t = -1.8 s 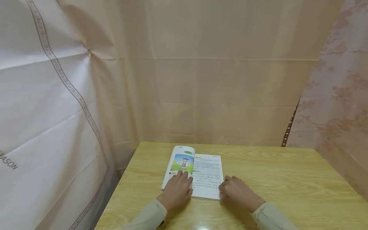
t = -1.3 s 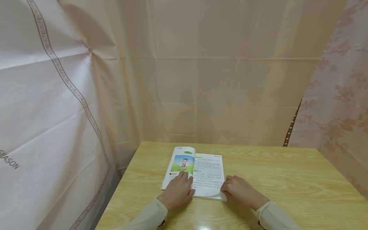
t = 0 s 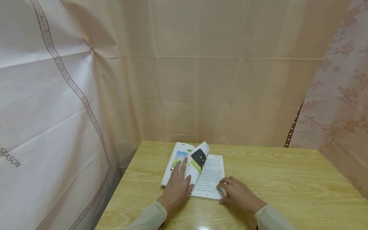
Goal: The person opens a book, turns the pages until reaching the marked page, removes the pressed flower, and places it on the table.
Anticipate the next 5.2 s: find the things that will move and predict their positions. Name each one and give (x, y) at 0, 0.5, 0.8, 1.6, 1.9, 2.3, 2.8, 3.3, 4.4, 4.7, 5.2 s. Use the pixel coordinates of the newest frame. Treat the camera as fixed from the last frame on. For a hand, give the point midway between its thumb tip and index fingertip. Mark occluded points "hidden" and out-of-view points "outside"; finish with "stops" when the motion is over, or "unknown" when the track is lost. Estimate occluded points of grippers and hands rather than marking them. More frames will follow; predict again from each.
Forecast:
left hand: (192, 182) (191, 182) (192, 185) (192, 176) (193, 173) (192, 177) (192, 184) (197, 190) (192, 181) (189, 184) (191, 184)
right hand: (219, 195) (219, 194) (221, 193) (217, 183) (217, 192) (218, 195) (219, 195) (220, 189) (219, 196) (219, 197) (220, 192)

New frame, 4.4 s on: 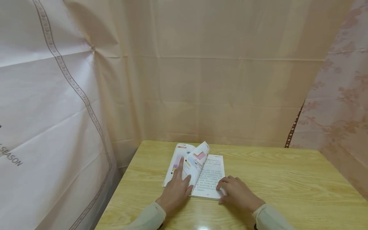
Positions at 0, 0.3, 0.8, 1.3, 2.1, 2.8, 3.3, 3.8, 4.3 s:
left hand: (192, 181) (190, 184) (192, 184) (195, 187) (194, 180) (193, 183) (197, 193) (195, 178) (197, 181)
right hand: (219, 196) (220, 197) (221, 192) (218, 182) (221, 197) (221, 195) (221, 187) (222, 182) (221, 196)

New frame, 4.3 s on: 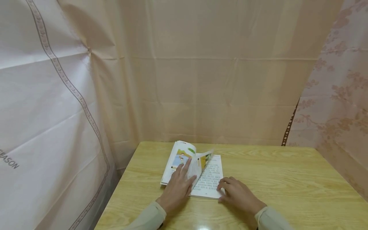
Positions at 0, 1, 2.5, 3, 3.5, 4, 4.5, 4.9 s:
left hand: (194, 180) (191, 185) (191, 182) (189, 183) (189, 182) (194, 188) (193, 176) (193, 179)
right hand: (219, 195) (221, 190) (219, 194) (219, 194) (221, 191) (218, 185) (219, 186) (219, 193)

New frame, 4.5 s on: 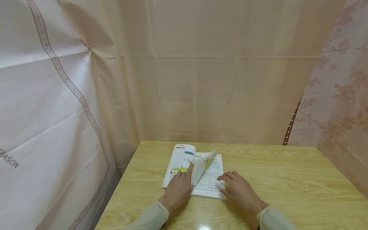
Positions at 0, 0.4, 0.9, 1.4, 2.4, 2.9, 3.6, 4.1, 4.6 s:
left hand: (194, 175) (194, 178) (189, 181) (191, 181) (193, 186) (193, 183) (193, 179) (190, 182) (190, 183)
right hand: (219, 185) (220, 192) (221, 195) (222, 191) (220, 187) (219, 179) (219, 193) stops

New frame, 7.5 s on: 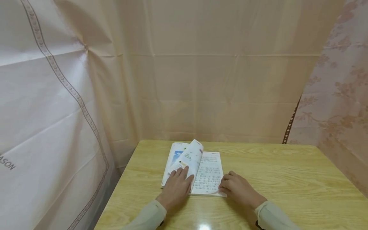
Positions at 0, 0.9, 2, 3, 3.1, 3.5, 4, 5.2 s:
left hand: (193, 179) (196, 185) (193, 178) (196, 185) (195, 183) (199, 175) (192, 180) (190, 180)
right hand: (220, 190) (211, 176) (220, 193) (218, 180) (217, 176) (219, 188) (220, 192) (222, 188)

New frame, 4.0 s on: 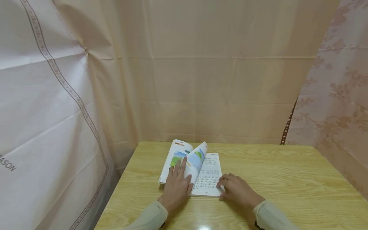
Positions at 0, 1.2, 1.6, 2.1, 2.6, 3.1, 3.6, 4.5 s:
left hand: (191, 181) (189, 181) (194, 186) (190, 173) (189, 178) (190, 180) (191, 180) (192, 186)
right hand: (219, 193) (220, 188) (216, 178) (217, 191) (218, 193) (218, 194) (219, 193) (219, 183)

